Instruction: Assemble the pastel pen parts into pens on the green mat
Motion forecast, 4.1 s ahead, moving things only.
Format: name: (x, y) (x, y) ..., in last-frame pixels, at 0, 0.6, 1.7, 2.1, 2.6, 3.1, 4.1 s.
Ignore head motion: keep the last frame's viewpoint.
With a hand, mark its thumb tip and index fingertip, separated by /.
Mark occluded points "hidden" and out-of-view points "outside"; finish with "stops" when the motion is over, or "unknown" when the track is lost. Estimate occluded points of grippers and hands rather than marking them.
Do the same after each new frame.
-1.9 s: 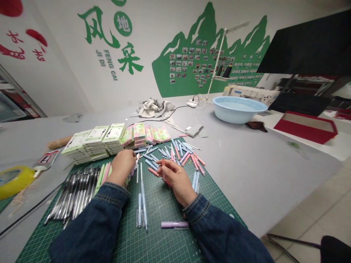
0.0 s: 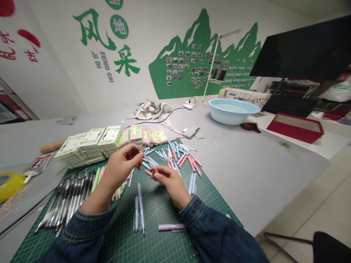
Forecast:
pink pen barrel: (154, 174) (154, 174) (168, 168) (165, 171) (161, 178) stops
pink pen tip section: hidden hidden hidden hidden (137, 150) (150, 144) (155, 160)
left hand: (145, 154)/(145, 155) (151, 165)/(151, 167) (127, 162)/(128, 165) (134, 160)/(130, 163) (140, 150)/(141, 148) (152, 146)/(152, 146) (156, 163)/(159, 161)
right hand: (155, 174)/(151, 170) (155, 175)/(150, 175) (167, 162)/(162, 164) (165, 163)/(159, 166) (162, 165)/(155, 169) (160, 167)/(153, 171) (161, 168)/(159, 172)

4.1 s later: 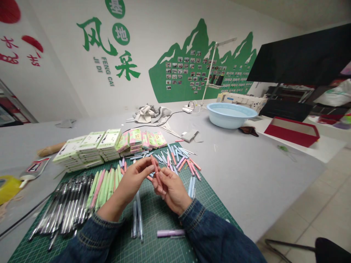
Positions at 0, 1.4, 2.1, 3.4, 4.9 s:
pink pen barrel: (159, 180) (155, 187) (157, 190) (146, 178) hidden
pink pen tip section: (154, 164) (148, 169) (148, 170) (140, 169) hidden
right hand: (160, 172)/(158, 176) (154, 175)/(147, 184) (154, 176)/(146, 187) (150, 186)/(144, 181) (165, 171)/(164, 169)

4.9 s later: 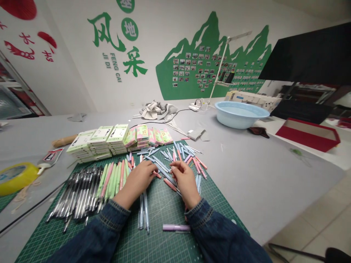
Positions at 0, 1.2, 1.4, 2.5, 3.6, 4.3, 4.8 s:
pink pen cap: (157, 175) (164, 172) (160, 178) (163, 181) stops
light blue pen: (146, 210) (146, 210) (146, 210) (160, 184) stops
light blue pen cap: (141, 212) (141, 212) (141, 212) (156, 191) stops
white pen refill: hidden hidden hidden hidden (139, 175) (143, 168) (153, 165)
left hand: (155, 173)/(157, 173) (154, 163)/(153, 164) (140, 169)/(138, 171) (159, 174)/(152, 183) (137, 162)/(136, 165) (145, 164)/(144, 166) (157, 160)/(154, 159)
right hand: (172, 167)/(171, 166) (164, 178)/(162, 170) (161, 184)/(159, 174) (171, 171)/(169, 167) (190, 164)/(187, 163) (177, 162)/(172, 161) (173, 162)/(170, 161)

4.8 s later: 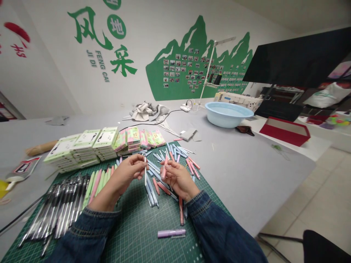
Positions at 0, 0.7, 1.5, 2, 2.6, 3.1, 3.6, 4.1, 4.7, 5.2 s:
pink pen barrel: (165, 168) (180, 162) (168, 162) (164, 168) (164, 169) (170, 163) (170, 163) (169, 166) (167, 166) (160, 165)
white pen refill: (145, 171) (147, 185) stops
left hand: (149, 165)/(146, 164) (140, 171)/(140, 174) (133, 167)/(132, 169) (145, 178)/(143, 179) (146, 180)/(143, 180) (146, 178)/(142, 179) (146, 173)/(143, 176) (167, 170)/(165, 167) (166, 168)/(167, 165) (154, 163)/(154, 160)
right hand: (166, 166)/(163, 164) (183, 156)/(183, 157) (169, 165)/(168, 152) (166, 168)/(160, 165) (166, 169)/(160, 166) (174, 159)/(175, 153) (173, 160)/(176, 155) (174, 161)/(179, 159) (170, 164)/(174, 164) (169, 165)/(169, 164)

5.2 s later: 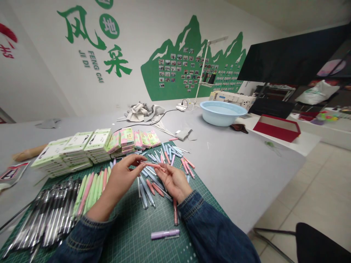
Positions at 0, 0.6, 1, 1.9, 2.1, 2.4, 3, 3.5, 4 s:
pink pen barrel: (153, 166) (148, 164) (146, 162) (138, 153) (138, 154) (143, 155) (165, 167) (167, 165) (168, 161)
left hand: (146, 164)/(147, 161) (144, 165)/(139, 163) (142, 166)/(138, 162) (130, 162)/(129, 158) (130, 161)/(129, 158) (137, 164)/(135, 160) (128, 162)/(129, 162) (129, 163)/(127, 166) (140, 162)/(138, 160)
right hand: (163, 166)/(163, 164) (161, 170)/(159, 164) (163, 168)/(160, 166) (177, 168)/(172, 166) (177, 168)/(171, 165) (162, 166)/(160, 161) (165, 160)/(164, 166) (166, 161)/(165, 166) (164, 169)/(162, 168)

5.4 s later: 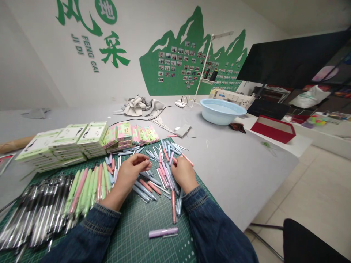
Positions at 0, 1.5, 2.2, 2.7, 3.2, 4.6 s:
left hand: (149, 161)/(148, 159) (156, 166)/(155, 164) (154, 163)/(152, 165) (153, 163)/(152, 161) (154, 163)/(153, 161) (154, 165)/(158, 162)
right hand: (174, 165)/(171, 166) (160, 166)/(162, 166) (158, 166)/(161, 167) (157, 165)/(160, 167) (159, 163)/(159, 167) (154, 167)/(153, 176)

